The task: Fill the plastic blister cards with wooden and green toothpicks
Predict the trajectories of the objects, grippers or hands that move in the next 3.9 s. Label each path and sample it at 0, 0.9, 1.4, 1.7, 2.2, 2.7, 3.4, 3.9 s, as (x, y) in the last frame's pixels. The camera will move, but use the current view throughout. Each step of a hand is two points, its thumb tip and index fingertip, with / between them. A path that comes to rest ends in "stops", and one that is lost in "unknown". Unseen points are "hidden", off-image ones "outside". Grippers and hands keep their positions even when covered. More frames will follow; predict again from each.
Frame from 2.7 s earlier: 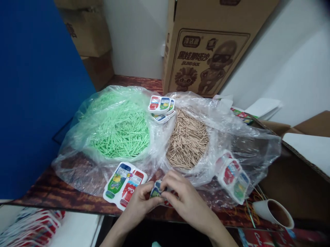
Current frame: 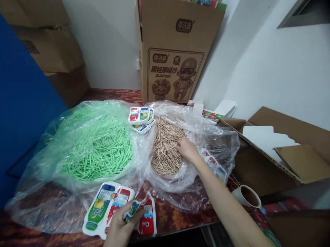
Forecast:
green and red soda-print pouch: (141, 213) (143, 220) (139, 221) (125, 214) (156, 180) (123, 198) (121, 210) (132, 212)
bunch of wooden toothpicks: hidden (179, 138) (178, 142) (181, 142) (171, 185) (156, 199) (158, 203) (161, 200)
left hand: (147, 211)/(144, 217) (147, 215)/(146, 217) (143, 215)/(142, 212) (130, 206)/(128, 200) (158, 177)/(157, 162) (128, 189)/(129, 182) (123, 202)/(122, 197) (135, 209)/(134, 206)
right hand: (178, 147)/(178, 147) (175, 139)/(174, 141) (176, 141)/(175, 144) (178, 142)/(177, 145) (160, 182)/(161, 184) (151, 201)/(146, 202) (153, 203)/(149, 207) (156, 200)/(150, 204)

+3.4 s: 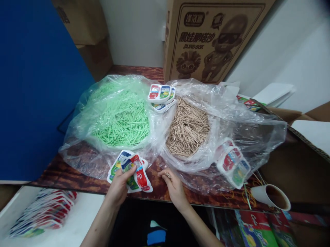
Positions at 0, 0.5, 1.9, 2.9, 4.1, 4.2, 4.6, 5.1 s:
green and red soda-print pouch: (136, 173) (144, 177) (156, 176) (155, 185) (157, 181) (157, 178) (152, 174) (87, 152)
bunch of wooden toothpicks: (169, 176) (172, 174) (180, 167) (187, 145) (172, 159) (168, 162) hidden hidden
left hand: (137, 167)/(137, 163) (147, 174)/(147, 172) (159, 174)/(157, 175) (160, 183)/(157, 183) (160, 178)/(158, 176) (160, 177)/(158, 175) (152, 171)/(152, 173) (86, 146)/(84, 146)
right hand: (163, 175)/(159, 177) (167, 173)/(161, 175) (175, 167)/(170, 167) (186, 141)/(185, 142) (168, 156)/(166, 159) (163, 163)/(160, 162) (165, 172)/(159, 168) (164, 170)/(161, 171)

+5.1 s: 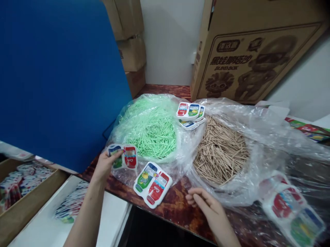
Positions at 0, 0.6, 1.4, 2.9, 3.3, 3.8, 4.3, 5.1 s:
green and red soda-print pouch: (123, 157) (124, 150) stops
bunch of green toothpicks: hidden hidden hidden hidden (173, 124) (172, 162) (181, 191) (186, 198)
left hand: (124, 152)/(122, 152) (124, 142)/(119, 140) (117, 161)/(112, 155) (149, 162)/(149, 160) (160, 164)/(160, 163) (159, 159)/(160, 153) (174, 176)/(177, 170) (150, 173)/(147, 167)
right hand: (194, 193)/(189, 194) (170, 151)/(165, 151) (168, 139)/(167, 140) unknown

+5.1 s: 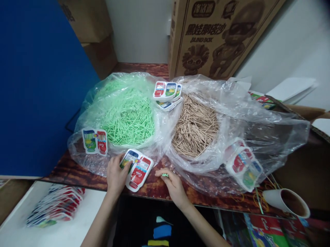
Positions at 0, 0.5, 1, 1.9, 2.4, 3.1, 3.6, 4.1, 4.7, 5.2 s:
green and red soda-print pouch: (135, 169) (133, 167) (129, 167) (126, 171) (124, 172) (126, 173) (133, 173) (134, 174) (151, 197) (167, 200)
bunch of green toothpicks: (165, 176) (165, 175) (165, 175) (156, 142) (143, 122) (164, 159) (165, 173) (166, 176) (175, 170) (175, 163)
left hand: (130, 160)/(126, 155) (127, 158)/(124, 157) (121, 158)/(120, 160) (118, 161)/(120, 160) (115, 162)/(116, 162) (119, 162)/(118, 161) (126, 162)/(126, 162) (126, 163)/(127, 162) (150, 176)/(151, 180) (162, 177)/(163, 179)
right hand: (162, 175)/(156, 177) (162, 175)/(157, 178) (162, 175)/(157, 177) (152, 144)/(153, 147) (140, 124)/(141, 124) (157, 160)/(155, 160) (162, 172)/(157, 175) (162, 175)/(157, 177) (170, 168)/(165, 170) (171, 162)/(170, 163)

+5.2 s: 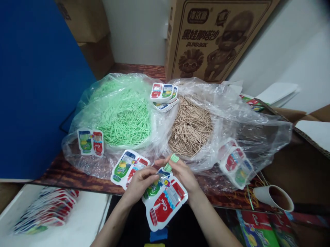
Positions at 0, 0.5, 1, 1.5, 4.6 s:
green and red soda-print pouch: (163, 198) (165, 181) (168, 185) (165, 193) (156, 181)
left hand: (159, 176)/(160, 178) (158, 171)/(159, 170) (159, 171)/(159, 171) (157, 190)/(161, 181) (162, 181)/(160, 179)
right hand: (168, 161)/(167, 163) (170, 174)/(164, 166) (170, 177)/(161, 171) (173, 179)/(176, 186) (192, 125)/(196, 126)

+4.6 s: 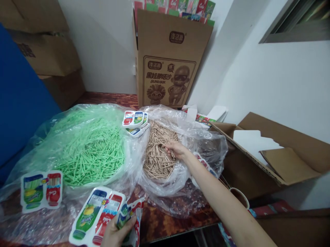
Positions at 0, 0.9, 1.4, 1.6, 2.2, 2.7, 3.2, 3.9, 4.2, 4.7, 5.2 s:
green and red soda-print pouch: (130, 220) (130, 222) (132, 222) (130, 225) (112, 214) (113, 216) (112, 216) (106, 209) (110, 211) (110, 214) (121, 220)
bunch of wooden toothpicks: (168, 148) (164, 148) (166, 146) (166, 146) (149, 199) (148, 203) (148, 205) (148, 204) (148, 205) (148, 205) (151, 194)
left hand: (137, 217)/(135, 216) (138, 217)/(136, 214) (138, 218)/(136, 217) (138, 218)/(136, 216) (117, 208)/(114, 204) (121, 210)/(118, 205) (118, 211)/(116, 205) (114, 204)/(111, 201) (116, 204)/(113, 201) (116, 209)/(114, 205) (125, 214)/(122, 215)

